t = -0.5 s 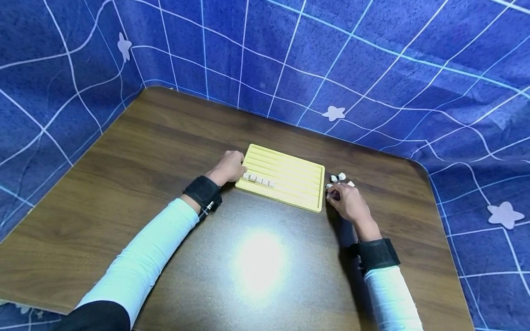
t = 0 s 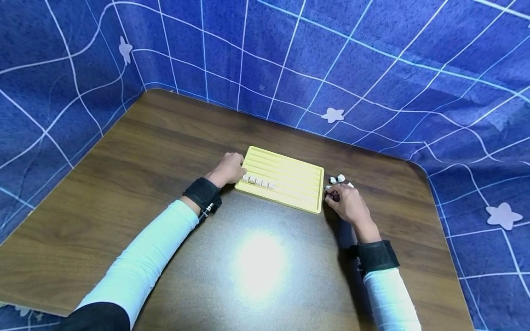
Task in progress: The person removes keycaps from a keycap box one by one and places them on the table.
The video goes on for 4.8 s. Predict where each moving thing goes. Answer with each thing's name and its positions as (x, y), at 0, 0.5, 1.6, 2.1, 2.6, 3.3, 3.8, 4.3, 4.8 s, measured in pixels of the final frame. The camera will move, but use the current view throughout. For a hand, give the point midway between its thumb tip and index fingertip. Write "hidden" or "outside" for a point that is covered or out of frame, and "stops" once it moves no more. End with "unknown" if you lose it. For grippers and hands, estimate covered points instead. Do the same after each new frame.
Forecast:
white keycap: (271, 186) (271, 186) (271, 185) (270, 186) (271, 185) (300, 186) (324, 190) (336, 197) (335, 201)
right hand: (322, 195) (303, 185) (264, 185) (265, 186) (267, 186) (294, 187) (318, 191) (331, 197) (330, 200)

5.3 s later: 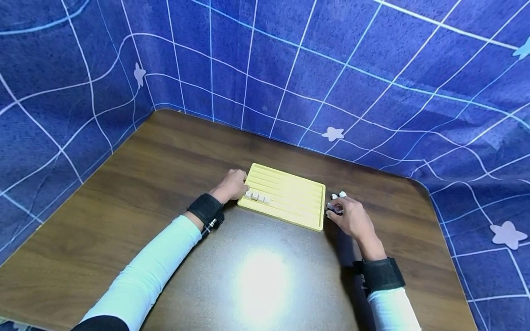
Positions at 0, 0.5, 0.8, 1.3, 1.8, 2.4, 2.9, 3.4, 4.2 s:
white keycap: (267, 200) (267, 200) (267, 200) (267, 200) (267, 200) (267, 200) (282, 200) (312, 201) (344, 216)
right hand: (324, 209) (287, 200) (267, 197) (260, 199) (262, 202) (262, 201) (275, 202) (306, 202) (340, 217)

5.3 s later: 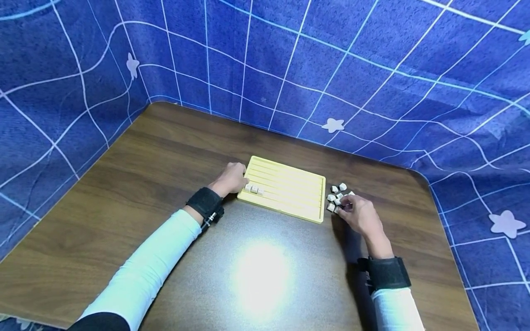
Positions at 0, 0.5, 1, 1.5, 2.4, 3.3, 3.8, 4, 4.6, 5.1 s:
white keycap: (261, 191) (261, 191) (261, 191) (260, 191) (263, 189) (313, 197) (346, 204) (354, 209) (353, 214) (354, 214)
right hand: (333, 206) (295, 199) (261, 194) (254, 194) (257, 191) (308, 197) (343, 205) (350, 209) (350, 213) (332, 202)

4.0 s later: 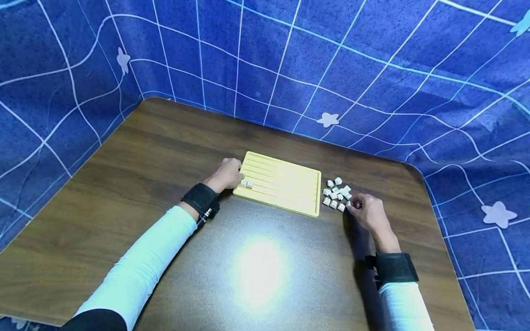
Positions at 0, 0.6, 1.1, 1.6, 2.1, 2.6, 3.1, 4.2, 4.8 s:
white keycap: (249, 185) (249, 185) (249, 185) (249, 185) (249, 185) (249, 184) (249, 183) (258, 182) (304, 186)
right hand: (345, 204) (345, 208) (327, 197) (287, 188) (253, 187) (246, 181) (244, 182) (252, 184) (299, 186)

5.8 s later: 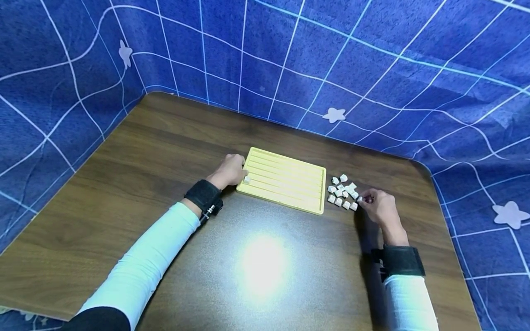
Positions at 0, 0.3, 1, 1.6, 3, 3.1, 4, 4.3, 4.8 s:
white keycap: (247, 178) (247, 178) (247, 178) (247, 178) (248, 179) (247, 179) (248, 178) (255, 179) (294, 183)
right hand: (356, 198) (354, 201) (350, 193) (300, 181) (243, 180) (243, 180) (244, 181) (250, 182) (288, 184)

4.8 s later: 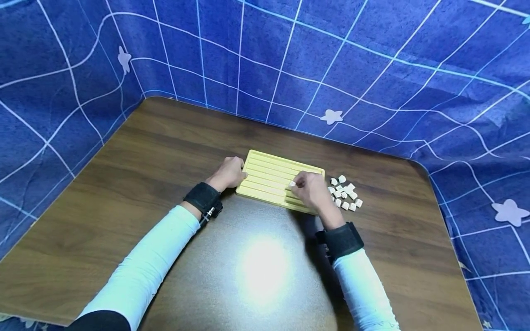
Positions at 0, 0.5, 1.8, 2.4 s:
white keycap: (292, 184) (326, 192) (360, 209) (359, 209)
right hand: (287, 185) (321, 194) (357, 213) (357, 209)

